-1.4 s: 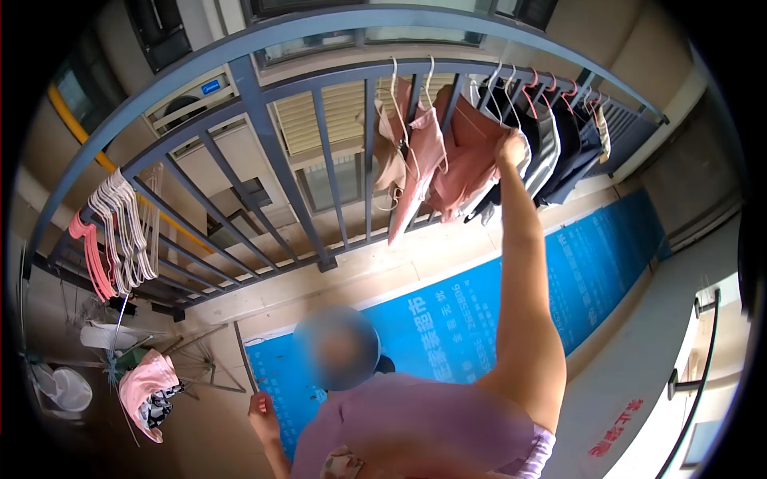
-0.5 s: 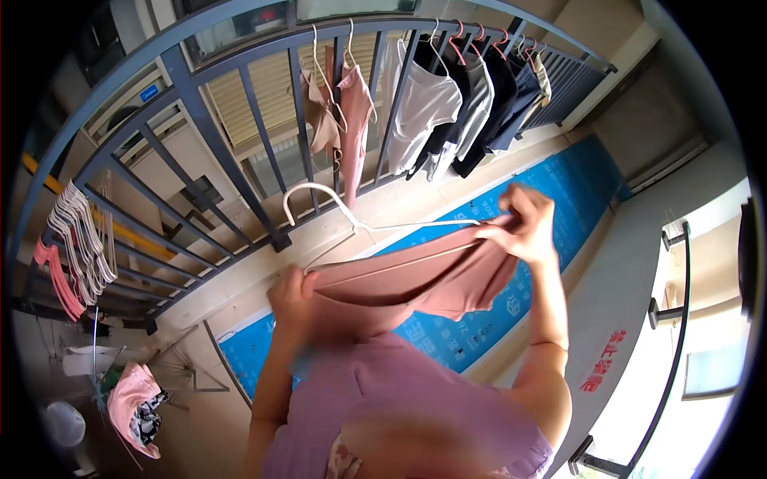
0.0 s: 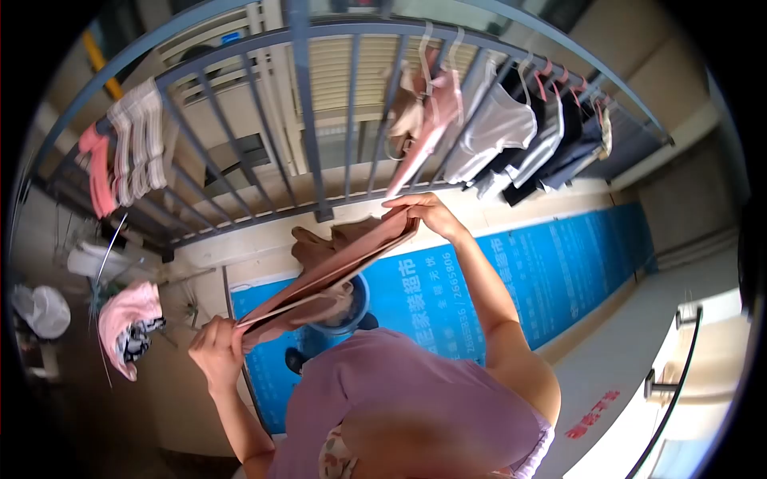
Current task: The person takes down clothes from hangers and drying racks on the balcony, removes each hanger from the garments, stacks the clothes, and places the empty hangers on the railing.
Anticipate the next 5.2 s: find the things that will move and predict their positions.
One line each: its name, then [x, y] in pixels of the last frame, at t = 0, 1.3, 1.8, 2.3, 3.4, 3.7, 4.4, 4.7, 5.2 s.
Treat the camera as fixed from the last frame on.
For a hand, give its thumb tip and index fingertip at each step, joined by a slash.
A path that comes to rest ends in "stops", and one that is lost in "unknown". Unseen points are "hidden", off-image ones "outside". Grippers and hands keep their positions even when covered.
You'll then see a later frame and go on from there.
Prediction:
dusty-rose shorts: [336, 263] [153, 380] [144, 362] [137, 374] [145, 340] [163, 331] [144, 334] [134, 297] [109, 281]
white clothes hanger: [324, 283] [76, 177] [86, 178] [112, 144] hidden hidden hidden hidden hidden
left hand: [241, 320]/[230, 327] [105, 398]/[110, 396] [103, 382]/[104, 380] [94, 377]/[93, 375] [93, 368]/[90, 356] [118, 346]/[123, 332] [84, 368]/[87, 363] [93, 363]/[93, 362] [45, 293]/[49, 278]
right hand: [411, 221]/[387, 209] [75, 186]/[75, 200] [80, 192]/[80, 202] [111, 168]/[115, 174] [128, 312]/[130, 312] [104, 322]/[107, 315] [129, 332]/[128, 315] [132, 303]/[134, 283] [38, 255]/[46, 242]

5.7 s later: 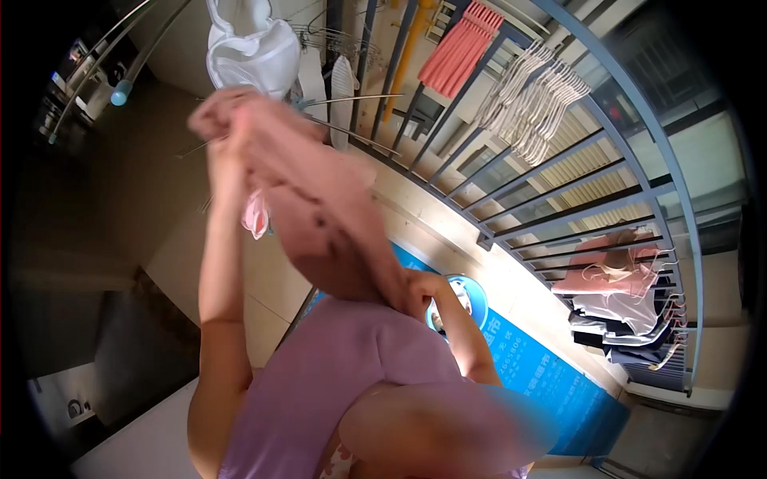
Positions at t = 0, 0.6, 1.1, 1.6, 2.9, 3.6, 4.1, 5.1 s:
dusty-rose shorts: [318, 204] [300, 169] stops
beige bra: [620, 251] [620, 251] [620, 251] [631, 255] [466, 254] [378, 277] [351, 219] [337, 181]
white clothes hanger: hidden hidden [649, 260] [658, 265] [495, 213] [345, 221] [340, 198] [310, 150]
left hand: [244, 113]/[260, 123] [212, 219]/[212, 217] [362, 256]/[362, 255] [434, 239]/[431, 240] [486, 231]/[482, 232] [363, 252]/[364, 252] [330, 203]/[333, 206] [319, 157]/[324, 162]
right hand: [390, 290]/[383, 281] [386, 199]/[381, 177] [633, 280]/[644, 288] [655, 286]/[648, 289] [517, 251]/[515, 248] [399, 193]/[393, 190] [378, 57]/[370, 57] [361, 95]/[356, 106]

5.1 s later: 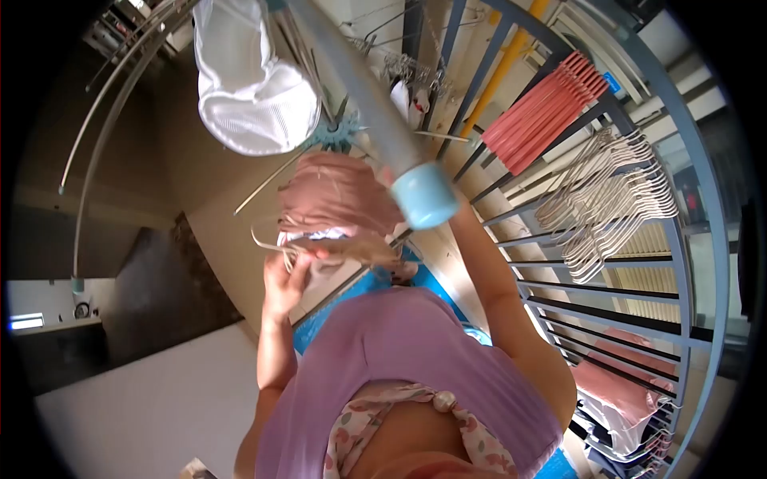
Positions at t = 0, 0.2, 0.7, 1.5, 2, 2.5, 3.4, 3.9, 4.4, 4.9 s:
beige bra: [348, 251] [344, 253] [306, 264] [317, 287] [320, 277] [339, 288] [328, 358] [318, 345] [266, 321] [331, 197]
white clothes hanger: [300, 249] [307, 250] [262, 271] [257, 304] [254, 303] [388, 214] [609, 173] [598, 172] hidden hidden
left hand: [311, 253]/[319, 255] [300, 250]/[308, 252] [242, 270]/[252, 271] [244, 302]/[257, 303] [255, 301]/[268, 300] [268, 289]/[279, 277] [289, 353]/[295, 349] [285, 348]/[289, 343] [216, 314]/[192, 303] [235, 220]/[244, 216]
right hand: [401, 154]/[393, 165] [381, 233]/[373, 234] [382, 275]/[375, 262] [438, 87]/[432, 86] [397, 162]/[386, 178] [545, 308]/[535, 308] [569, 194]/[572, 192] [539, 198]/[560, 187] [344, 328]/[328, 328] [405, 192]/[412, 179]

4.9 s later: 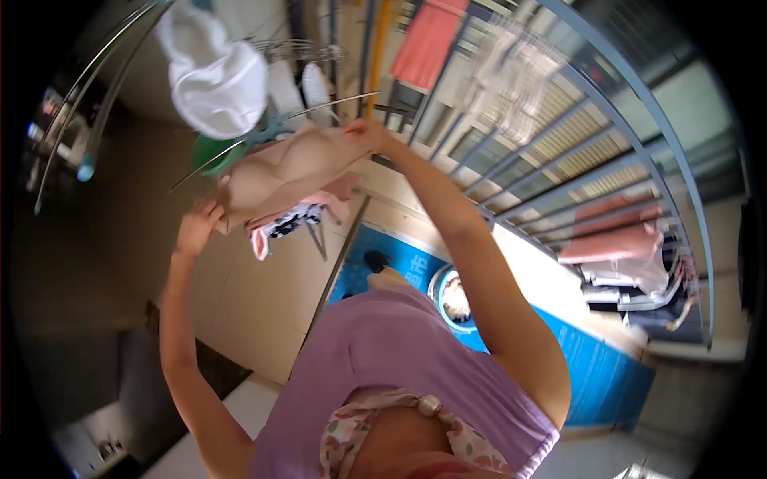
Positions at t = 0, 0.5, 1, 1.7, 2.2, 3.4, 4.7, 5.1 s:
light pink top: [614, 231] [614, 231] [614, 231] [642, 261] [648, 280] [506, 207] [316, 298] [334, 279]
white clothes hanger: hidden [664, 230] [664, 230] [687, 261] [696, 271] [551, 170] [497, 55] [481, 46]
left hand: [211, 221]/[218, 212] [263, 284]/[255, 268] [383, 266]/[385, 255] [436, 275]/[434, 269] [614, 213]/[626, 193] [557, 188]/[551, 181] [321, 319]/[313, 321] [333, 294]/[324, 297]
right hand: [347, 140]/[348, 131] [485, 268]/[483, 265] [649, 255]/[660, 264] [681, 283]/[679, 289] [695, 306]/[688, 310] [572, 194]/[565, 188] [482, 101]/[494, 91] [455, 78]/[463, 68]

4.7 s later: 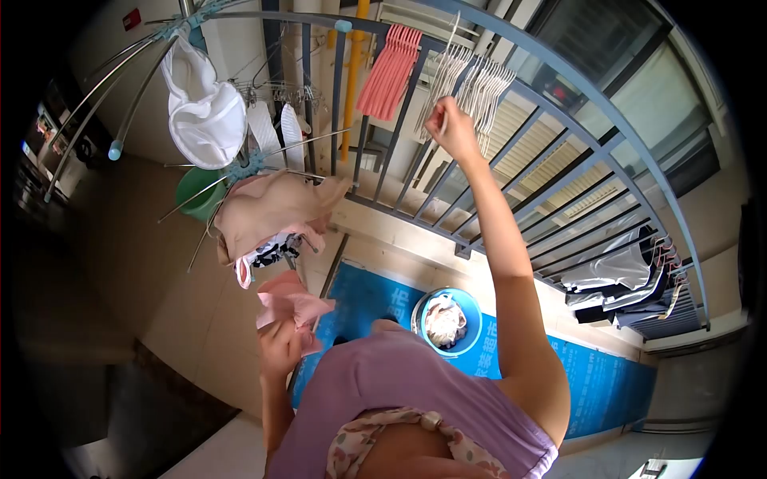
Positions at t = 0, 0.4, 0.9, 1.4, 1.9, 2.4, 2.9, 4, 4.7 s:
light pink top: [294, 308] [308, 293] [360, 243] [373, 225] [275, 241] [259, 202] [274, 198] [266, 199] [266, 199]
left hand: [299, 325]/[291, 329] [308, 299]/[300, 303] [346, 225]/[348, 214] [360, 208]/[350, 197] [231, 200]/[217, 182] [177, 265]/[175, 259] [265, 213]/[256, 195] [486, 317]/[488, 301] [516, 322]/[524, 307]
right hand: [432, 121]/[441, 110] [412, 107]/[419, 97] [382, 196]/[386, 150] [393, 186]/[384, 196] [354, 297]/[339, 291] [317, 184]/[300, 159] [419, 296]/[418, 279] [642, 263]/[646, 268] [649, 268]/[650, 269]

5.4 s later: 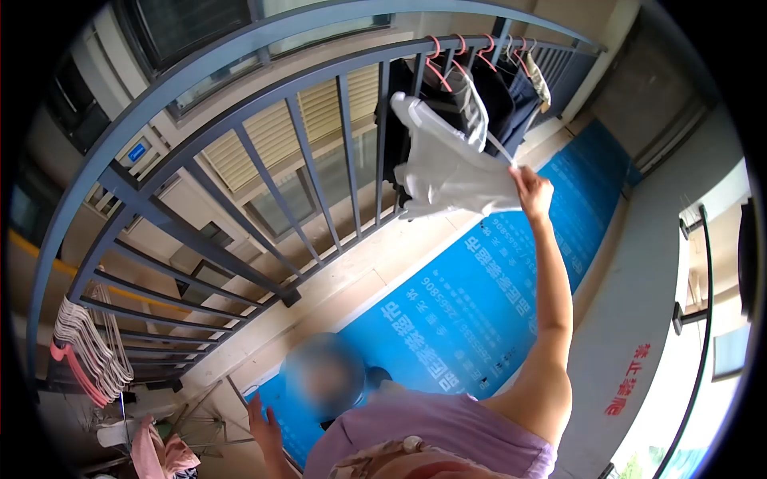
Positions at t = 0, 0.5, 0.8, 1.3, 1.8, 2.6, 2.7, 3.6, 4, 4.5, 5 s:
white tank top: [449, 170] [396, 352] [324, 382] [248, 475] outside outside outside outside outside outside outside
white clothes hanger: [479, 126] [325, 370] [266, 380] [209, 461] outside [80, 416] [75, 427] [72, 386] [73, 376] hidden hidden
left hand: [270, 409]/[257, 394] [283, 383]/[281, 386] [236, 432]/[236, 431] outside outside outside outside outside outside outside outside
right hand: [510, 168]/[519, 179] [445, 332]/[458, 319] [375, 265]/[369, 273] [333, 469]/[253, 432] outside [94, 423]/[86, 422] [95, 439]/[86, 437] [89, 397]/[80, 393] [92, 390]/[83, 387] [121, 441]/[96, 429] outside

